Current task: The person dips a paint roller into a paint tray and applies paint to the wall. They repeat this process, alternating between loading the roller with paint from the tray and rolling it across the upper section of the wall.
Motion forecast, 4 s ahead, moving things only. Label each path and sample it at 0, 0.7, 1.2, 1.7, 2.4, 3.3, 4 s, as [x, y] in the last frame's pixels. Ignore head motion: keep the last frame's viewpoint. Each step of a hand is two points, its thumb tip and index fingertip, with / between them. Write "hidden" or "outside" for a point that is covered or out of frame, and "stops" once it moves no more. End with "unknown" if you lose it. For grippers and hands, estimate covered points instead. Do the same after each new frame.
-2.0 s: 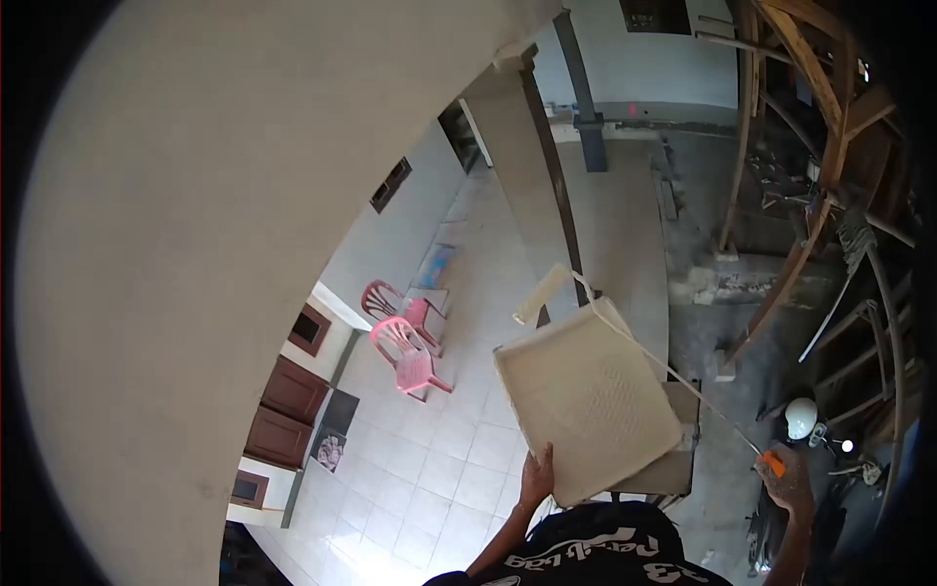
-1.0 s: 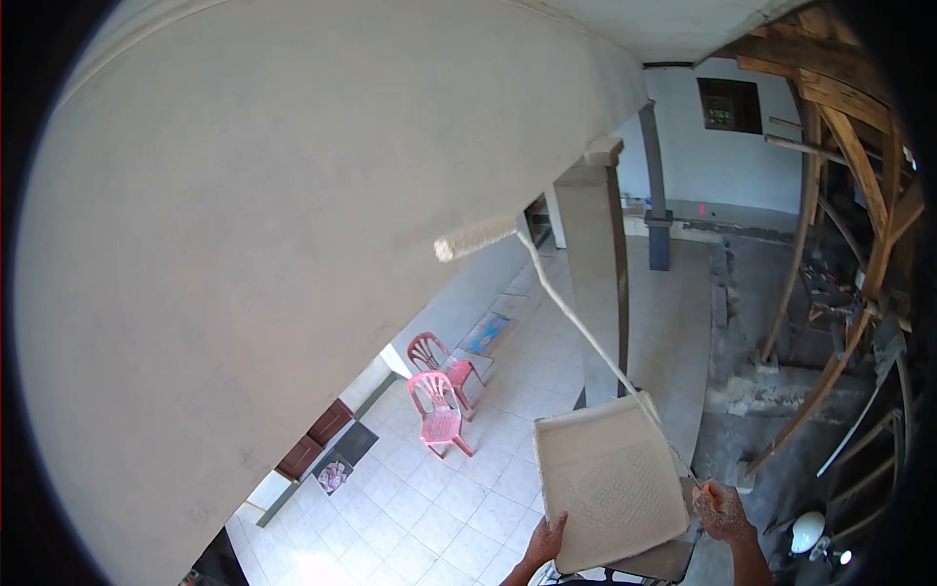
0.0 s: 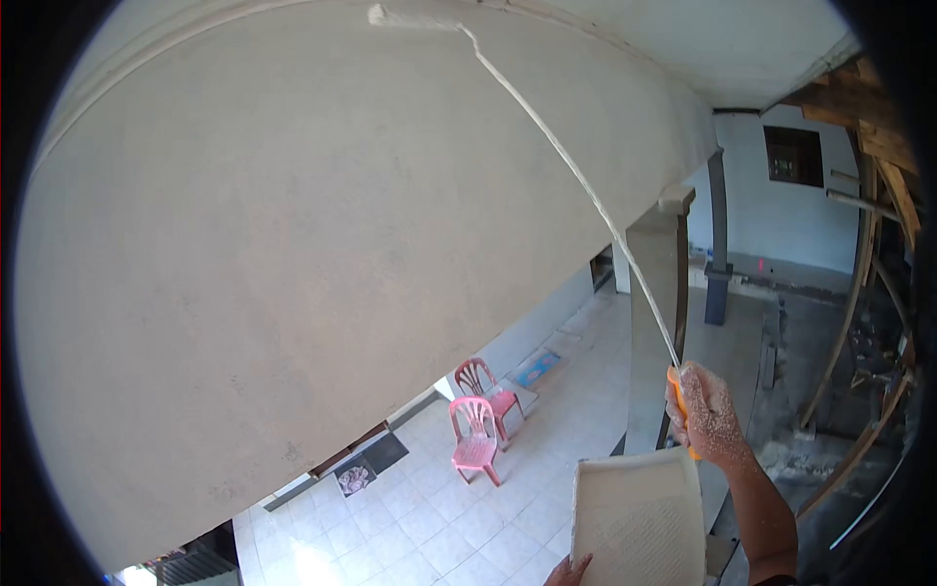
long paint roller with orange handle: [577, 174] [658, 330] [728, 446] [728, 532] [723, 549] [704, 548] [718, 572]
right hand: [680, 372]/[670, 402] [739, 511]/[732, 508] [821, 565]/[830, 558] unknown

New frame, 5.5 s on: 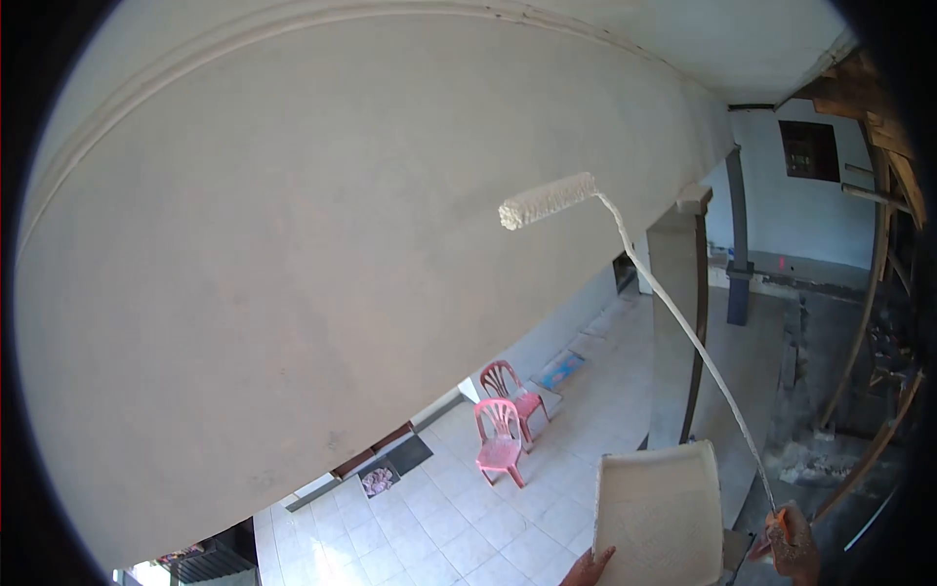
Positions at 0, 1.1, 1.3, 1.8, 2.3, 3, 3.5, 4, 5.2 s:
long paint roller with orange handle: [676, 314] [530, 149] [525, 165] [522, 168] [549, 289] [564, 295] [570, 275] [580, 346] [584, 371]
left hand: [614, 552]/[610, 540] [616, 550]/[602, 551] [615, 547]/[600, 547] [606, 551]/[592, 554] [615, 550]/[606, 546] stops
right hand: [776, 523]/[769, 532] [652, 344]/[649, 367] [638, 368]/[647, 376] [630, 383]/[641, 383] [643, 501]/[643, 491] [660, 484]/[669, 480] [668, 480]/[676, 473] [672, 515]/[681, 513] [677, 533]/[686, 531]

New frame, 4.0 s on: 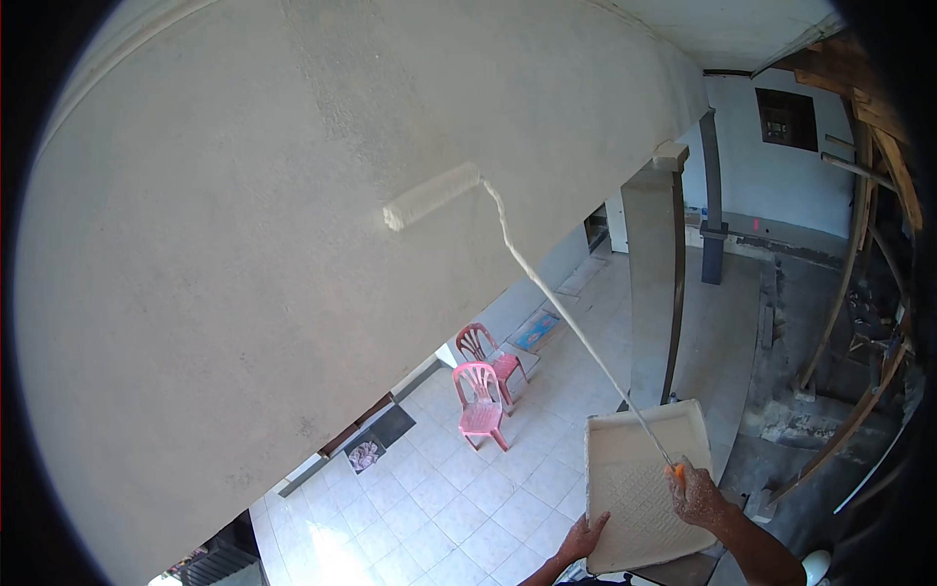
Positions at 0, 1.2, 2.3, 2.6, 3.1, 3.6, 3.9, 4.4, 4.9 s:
long paint roller with orange handle: [558, 305] [564, 331] [557, 399] [547, 356] [552, 393] [552, 430] [550, 389] [563, 355] [503, 168]
right hand: [666, 480]/[674, 477] [671, 498]/[680, 495] [647, 552]/[653, 559] [636, 545]/[643, 546] [634, 560]/[643, 558] [634, 582]/[644, 578] [629, 558]/[637, 557] [668, 516]/[670, 519] [667, 403]/[675, 402]

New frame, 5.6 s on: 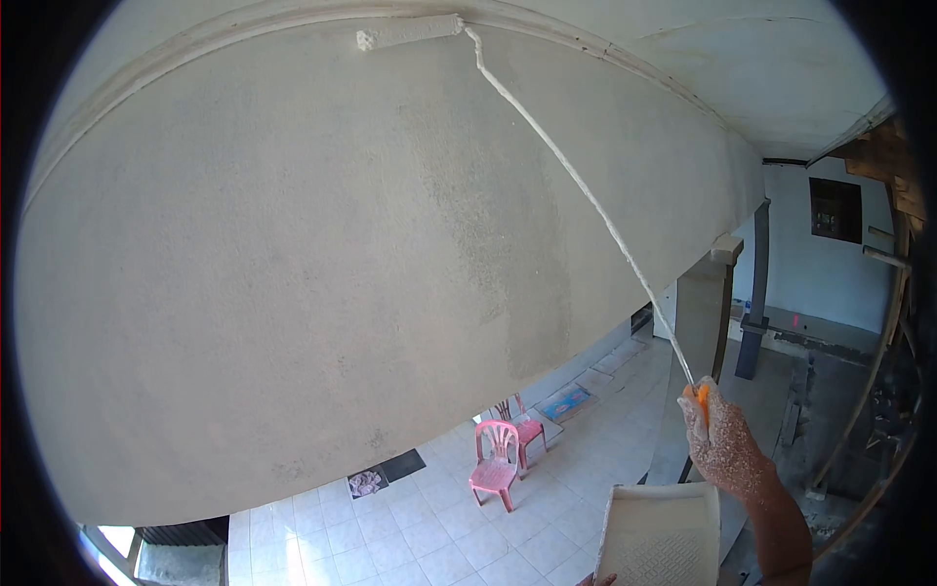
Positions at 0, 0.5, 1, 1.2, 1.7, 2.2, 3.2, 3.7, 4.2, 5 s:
long paint roller with orange handle: [580, 183] [557, 223] [535, 374] [539, 386] [542, 423] [513, 426] [602, 389] [633, 267] [643, 312] [653, 282]
right hand: [680, 420]/[687, 412] [632, 466]/[651, 445] [603, 569]/[612, 559] [603, 578]/[619, 559] outside outside [674, 563]/[666, 567] [697, 468]/[702, 464] [719, 470]/[719, 476] [735, 430]/[734, 436]

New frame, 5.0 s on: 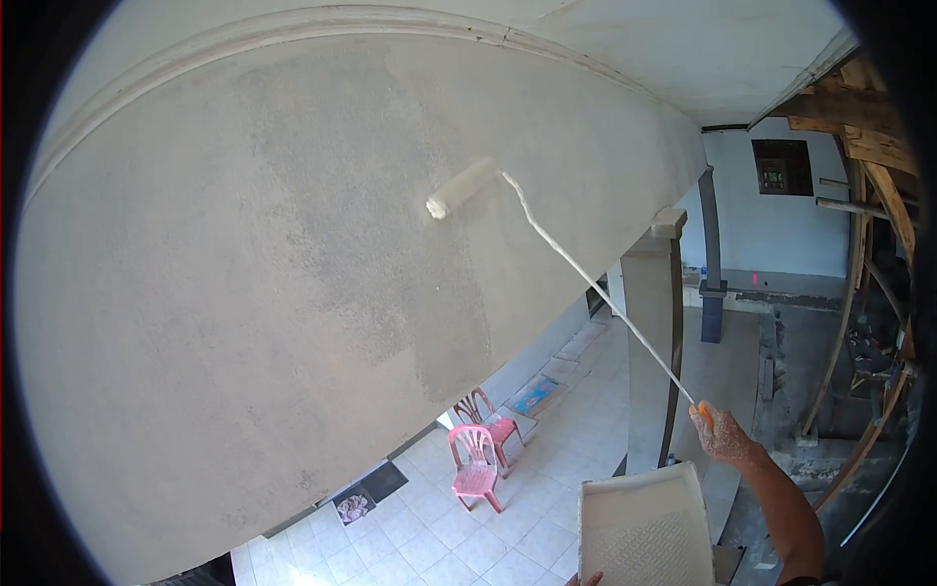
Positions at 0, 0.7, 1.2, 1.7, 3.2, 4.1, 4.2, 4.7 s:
long paint roller with orange handle: [583, 272] [559, 208] [583, 280] [586, 179] [581, 392] [603, 342] [596, 328] [591, 367]
right hand: [697, 416]/[698, 421] [669, 374]/[670, 381] [674, 462]/[674, 452] [688, 351]/[690, 367] [653, 563]/[654, 561] [679, 522]/[687, 528] [672, 519]/[677, 525] [667, 541]/[672, 544]

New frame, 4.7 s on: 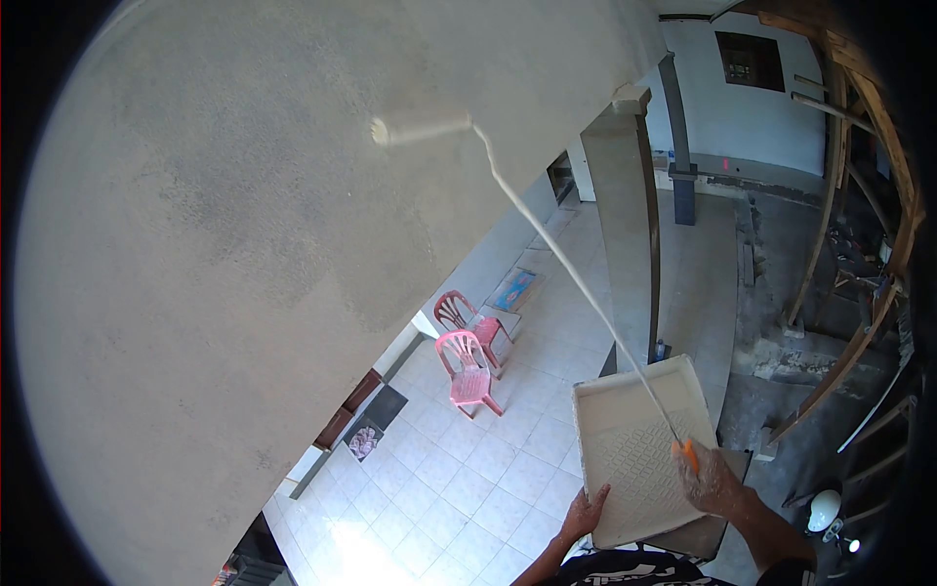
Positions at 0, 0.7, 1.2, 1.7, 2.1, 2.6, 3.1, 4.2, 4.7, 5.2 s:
long paint roller with orange handle: [562, 258] [557, 214] [557, 281] [546, 300] [547, 287] [564, 340] [561, 355] [692, 380] [713, 468] [712, 473]
right hand: [675, 460]/[680, 461] [664, 427]/[665, 423] [662, 466]/[670, 467] [656, 492]/[663, 495] [645, 517]/[655, 490] [639, 525]/[636, 528] [636, 535]/[635, 540] [748, 529]/[747, 538] [773, 563]/[783, 557] [773, 558]/[778, 558]

